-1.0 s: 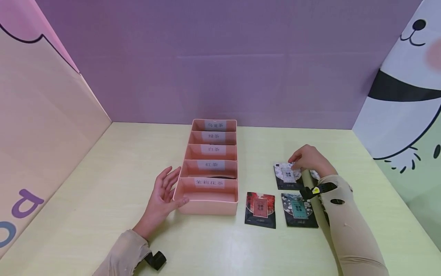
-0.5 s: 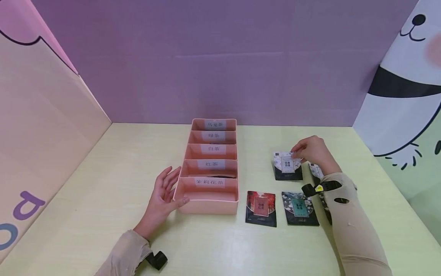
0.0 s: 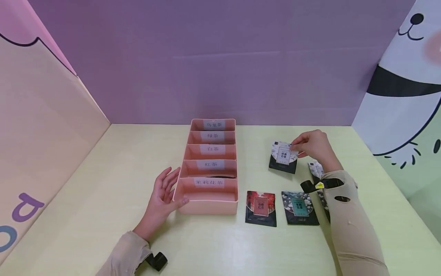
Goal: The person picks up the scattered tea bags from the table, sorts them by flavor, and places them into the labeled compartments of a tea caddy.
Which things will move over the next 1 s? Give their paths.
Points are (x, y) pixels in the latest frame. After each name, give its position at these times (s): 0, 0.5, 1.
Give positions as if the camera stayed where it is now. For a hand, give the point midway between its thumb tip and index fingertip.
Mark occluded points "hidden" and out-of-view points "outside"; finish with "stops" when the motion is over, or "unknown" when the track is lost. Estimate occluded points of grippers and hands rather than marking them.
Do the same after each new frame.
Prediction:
white and black tea bag: (283, 157) (278, 149) (271, 138)
right hand: (283, 147) (279, 138) (273, 129)

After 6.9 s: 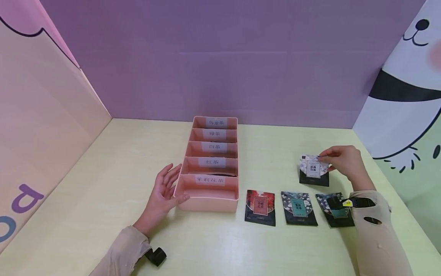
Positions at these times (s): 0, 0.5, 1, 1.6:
white and black tea bag: (314, 169) (291, 160) (274, 150) hidden
right hand: (310, 156) (292, 149) (276, 140) unknown

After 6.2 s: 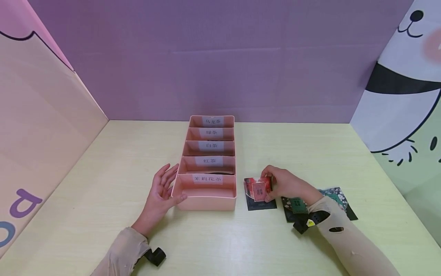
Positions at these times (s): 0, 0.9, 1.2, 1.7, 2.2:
red and black tea bag: (260, 193) (260, 175) (260, 165) (252, 148) (235, 146)
right hand: (256, 187) (262, 164) (264, 155) (256, 139) (240, 137)

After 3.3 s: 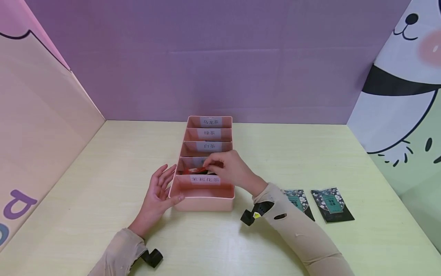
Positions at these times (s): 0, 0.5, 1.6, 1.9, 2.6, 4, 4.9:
teal floral tea bag: (296, 204) (296, 204) (296, 204) (296, 204) (295, 205) (282, 172) (223, 160)
right hand: (200, 167) (200, 174) (234, 171) (260, 171) (284, 200) (281, 161) (230, 151)

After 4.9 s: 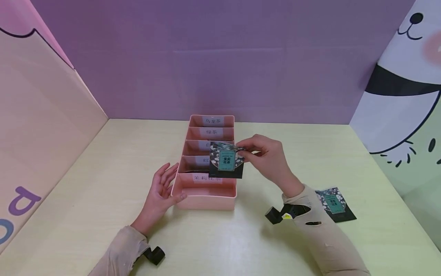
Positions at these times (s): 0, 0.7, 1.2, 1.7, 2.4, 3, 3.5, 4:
teal floral tea bag: (227, 159) (213, 188) (214, 193) stops
right hand: (232, 150) (216, 181) (221, 192) (221, 196) (224, 190) (223, 193) (224, 192) (226, 192)

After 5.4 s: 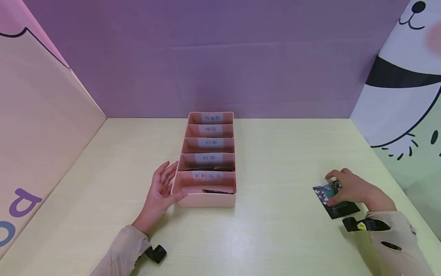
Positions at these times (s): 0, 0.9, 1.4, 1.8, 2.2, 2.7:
teal floral tea bag: (336, 199) (321, 187) (301, 172) (281, 155) (258, 145) (222, 155)
right hand: (319, 190) (310, 173) (295, 161) (278, 146) (258, 136) (223, 146)

